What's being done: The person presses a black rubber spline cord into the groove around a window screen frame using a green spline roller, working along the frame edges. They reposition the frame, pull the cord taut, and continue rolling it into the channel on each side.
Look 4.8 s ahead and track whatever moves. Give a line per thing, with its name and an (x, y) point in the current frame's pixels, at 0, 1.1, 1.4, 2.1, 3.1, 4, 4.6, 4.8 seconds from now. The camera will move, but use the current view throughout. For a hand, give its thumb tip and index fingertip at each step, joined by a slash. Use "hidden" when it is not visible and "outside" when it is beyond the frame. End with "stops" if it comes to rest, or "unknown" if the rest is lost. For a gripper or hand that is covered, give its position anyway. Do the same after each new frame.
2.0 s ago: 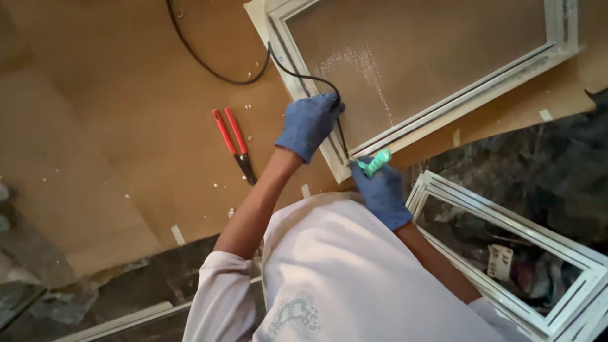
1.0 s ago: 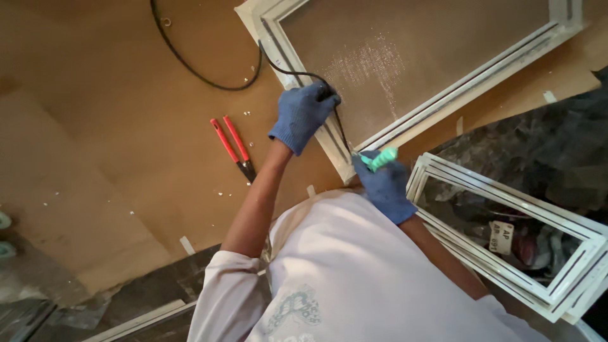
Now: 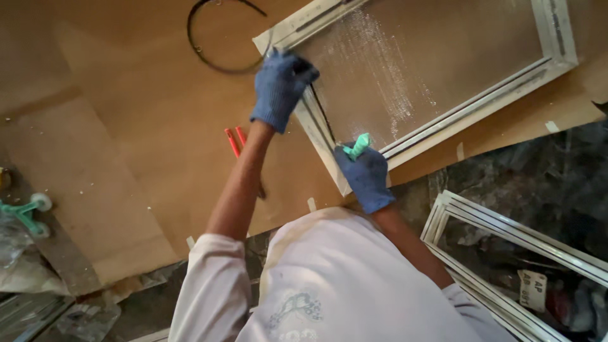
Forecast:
black rubber spline cord: (237, 72) (211, 49) (186, 148) (204, 180) (217, 148) (254, 1) (264, 3) (258, 20)
green spline roller: (356, 147) (387, 164) (354, 107) (345, 93) (360, 160) (342, 132) (332, 85) (323, 35)
left hand: (316, 72)/(308, 68) (254, 61)/(249, 64) (192, 152)/(184, 150) (343, 171)/(333, 139) (254, 93)/(261, 90) (293, 33)/(282, 32) (291, 27)/(286, 27) (289, 23)/(283, 21)
right hand: (338, 149)/(344, 153) (356, 169)/(360, 175) (329, 118)/(337, 120) (328, 110)/(340, 118) (332, 161)/(333, 154) (327, 132)/(334, 137) (310, 87)/(320, 92) (294, 51)/(307, 63)

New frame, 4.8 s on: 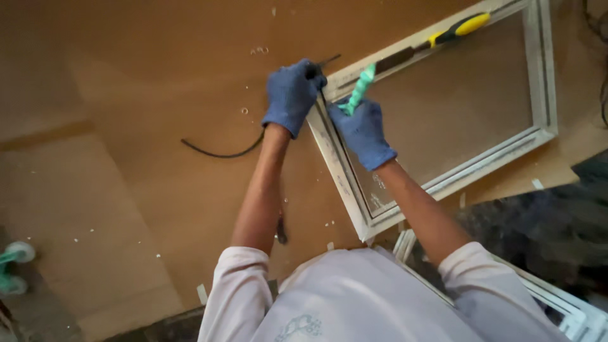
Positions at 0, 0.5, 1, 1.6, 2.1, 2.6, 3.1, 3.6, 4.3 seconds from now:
black rubber spline cord: (299, 74) (281, 99) (278, 114) (274, 115) (281, 125) (354, 90) stops
green spline roller: (357, 93) (352, 98) (388, 188) (350, 92) (394, 213) (453, 244) (494, 211) (538, 164) (551, 166)
chisel with yellow and black handle: (432, 42) (432, 42) (432, 42) (432, 42) (432, 42) (432, 42) (433, 47) (416, 42) (322, 0)
left hand: (324, 77)/(317, 74) (322, 69)/(316, 71) (321, 60)/(315, 60) (323, 59)/(318, 60) (321, 54)/(315, 56) (274, 54)/(256, 10) (383, 79)/(374, 63) (403, 42)/(390, 45) (317, 67)/(313, 65)
right hand: (328, 104)/(338, 116) (328, 100)/(338, 113) (359, 188)/(365, 188) (326, 103)/(337, 114) (370, 211)/(373, 212) (410, 227)/(408, 223) (461, 191)/(453, 184) (520, 142)/(507, 153) (519, 138)/(534, 127)

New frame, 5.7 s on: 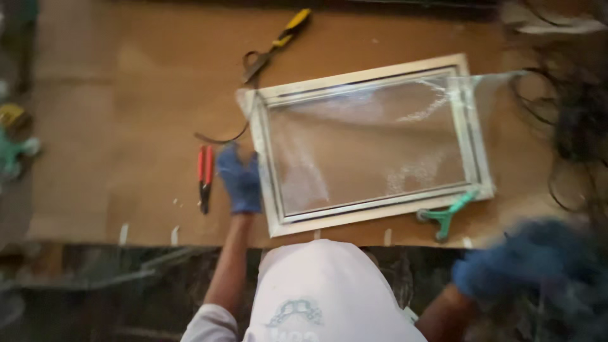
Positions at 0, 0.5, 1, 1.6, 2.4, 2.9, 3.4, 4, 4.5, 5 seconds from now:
white window screen frame with mesh: (366, 144) (366, 144) (366, 144) (372, 145) (401, 140) (451, 112) (439, 143) (448, 168) (437, 168) (439, 158)
black rubber spline cord: (253, 76) (253, 76) (253, 76) (253, 76) (253, 76) (253, 76) (253, 76) (253, 76) (253, 76) (285, 176)
left hand: (256, 153)/(234, 144) (263, 170)/(252, 162) (258, 160)/(256, 162) (257, 107)/(254, 119) (293, 123)/(294, 136) (294, 115)/(293, 95) (294, 133)/(293, 111) (284, 177)/(284, 141) (271, 168)/(270, 129) (251, 197)/(245, 177)

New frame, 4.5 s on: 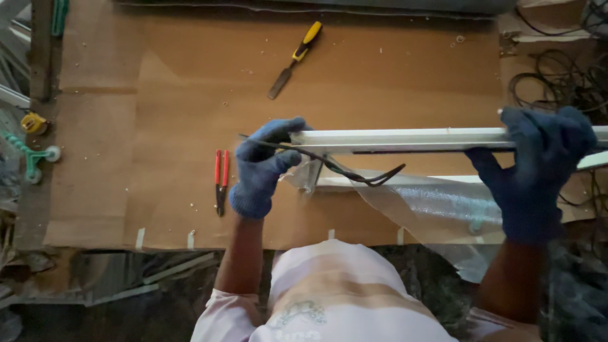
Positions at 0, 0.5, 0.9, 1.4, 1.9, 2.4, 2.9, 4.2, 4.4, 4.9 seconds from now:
white window screen frame with mesh: (451, 160) (450, 154) (441, 142) (421, 122) (424, 154) (414, 193) (445, 165) (478, 83) (453, 105) (410, 159)
black rubber spline cord: (342, 171) (316, 163) (224, 260) (229, 206) (250, 233) (250, 233) (250, 184) (433, 131) stops
left hand: (299, 159)/(297, 124) (286, 183)/(284, 162) (175, 283)/(189, 273) (215, 222)/(211, 225) (287, 203)/(261, 164) (275, 226)/(306, 189) (251, 151)/(266, 141) (311, 165)/(312, 156) (319, 152)/(312, 141) (301, 173)/(303, 175)
right hand: (467, 150)/(506, 121) (465, 139)/(504, 106) (466, 124)/(502, 94) (464, 83)/(480, 56) (478, 134)/(504, 121) (474, 203)/(508, 186) (460, 151)/(499, 125) outside (560, 172)/(584, 152) (457, 219)/(442, 217)

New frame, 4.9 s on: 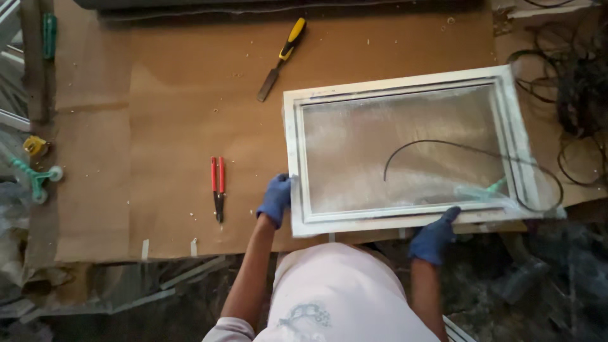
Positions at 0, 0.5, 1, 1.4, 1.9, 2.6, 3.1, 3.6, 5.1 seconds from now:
white window screen frame with mesh: (404, 150) (393, 138) (397, 134) (351, 128) (324, 136) (324, 133) (324, 133) (320, 114) (317, 106)
green spline roller: (485, 193) (485, 193) (485, 193) (485, 193) (485, 193) (481, 188) (475, 185) (475, 187) (439, 53)
chisel with yellow and black handle: (282, 59) (282, 59) (270, 62) (217, 90) (161, 158) (176, 138) stops
left hand: (296, 173)/(299, 174) (255, 84)/(250, 78) (268, 89)/(260, 94) (202, 103)/(205, 110) (172, 181)/(194, 186) (180, 158)/(176, 161) (266, 226)/(271, 231) (291, 169)/(294, 187) (364, 179)/(368, 194)
right hand: (458, 206)/(443, 205) (429, 190)/(412, 190) (464, 184)/(457, 181) (414, 179)/(408, 187) (388, 192)/(385, 194) (479, 188)/(484, 187) (487, 200)/(475, 180) (479, 194)/(477, 182) (424, 50)/(437, 64)

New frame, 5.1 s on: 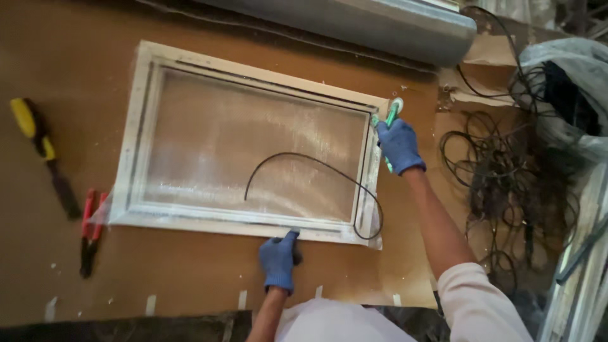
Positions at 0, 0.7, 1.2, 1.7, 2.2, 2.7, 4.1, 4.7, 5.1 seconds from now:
white window screen frame with mesh: (255, 144) (257, 150) (270, 161) (290, 186) (317, 212) stops
black rubber spline cord: (328, 166) (328, 166) (328, 166) (328, 166) (328, 166) (328, 187) (352, 220) (356, 228) (359, 227)
green spline roller: (389, 123) (380, 202) (388, 227) (391, 234) (403, 254) (425, 235) (390, 220) (385, 216) (380, 213)
left hand: (293, 231)/(295, 248) (292, 226)/(294, 246) (313, 223)/(318, 236) (318, 223)/(326, 238) (326, 260)/(317, 262) (401, 248)/(385, 224) (359, 230)/(356, 240) stops
right hand: (377, 116)/(385, 131) (367, 200)/(377, 214) (401, 239)/(398, 233) (402, 238)/(389, 238) (407, 258)/(405, 249) (414, 236)/(411, 223) (378, 231)/(372, 222) (373, 236)/(369, 226) (369, 233)/(368, 225)

